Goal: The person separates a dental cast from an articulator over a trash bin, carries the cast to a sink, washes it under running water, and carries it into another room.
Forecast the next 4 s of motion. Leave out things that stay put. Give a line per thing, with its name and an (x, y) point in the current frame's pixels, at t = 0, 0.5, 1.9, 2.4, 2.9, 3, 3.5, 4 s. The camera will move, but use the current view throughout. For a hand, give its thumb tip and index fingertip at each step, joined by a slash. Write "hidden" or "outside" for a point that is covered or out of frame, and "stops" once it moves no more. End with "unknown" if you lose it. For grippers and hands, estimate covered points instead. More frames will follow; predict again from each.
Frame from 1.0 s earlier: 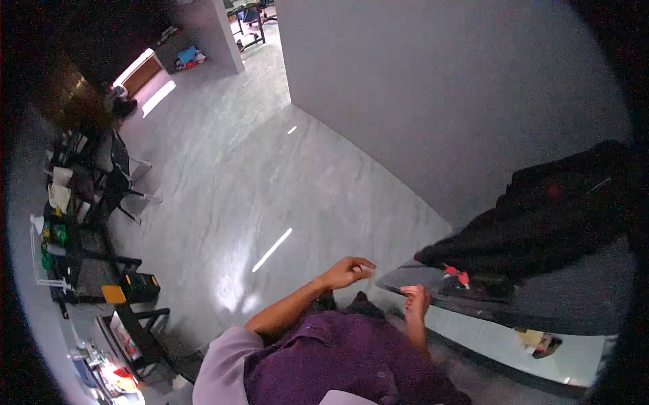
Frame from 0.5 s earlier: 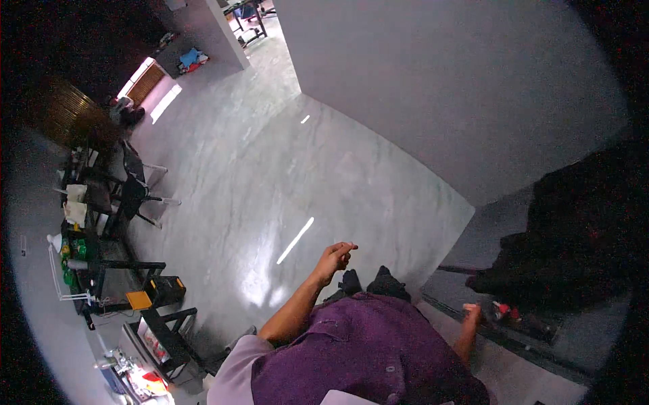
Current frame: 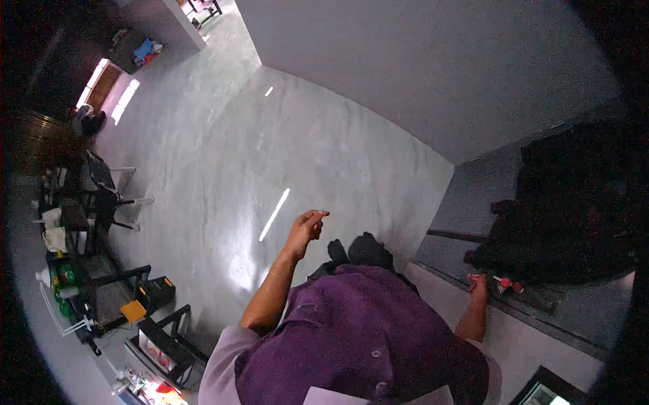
small pink dental cast: (321, 214) (286, 165) (189, 10) outside outside outside outside outside
left hand: (322, 208)/(329, 212) (274, 161)/(287, 165) (190, 8)/(190, 11) outside outside outside outside outside
right hand: (479, 271)/(472, 275) (413, 219)/(406, 223) (190, 5)/(192, 11) outside outside outside outside outside

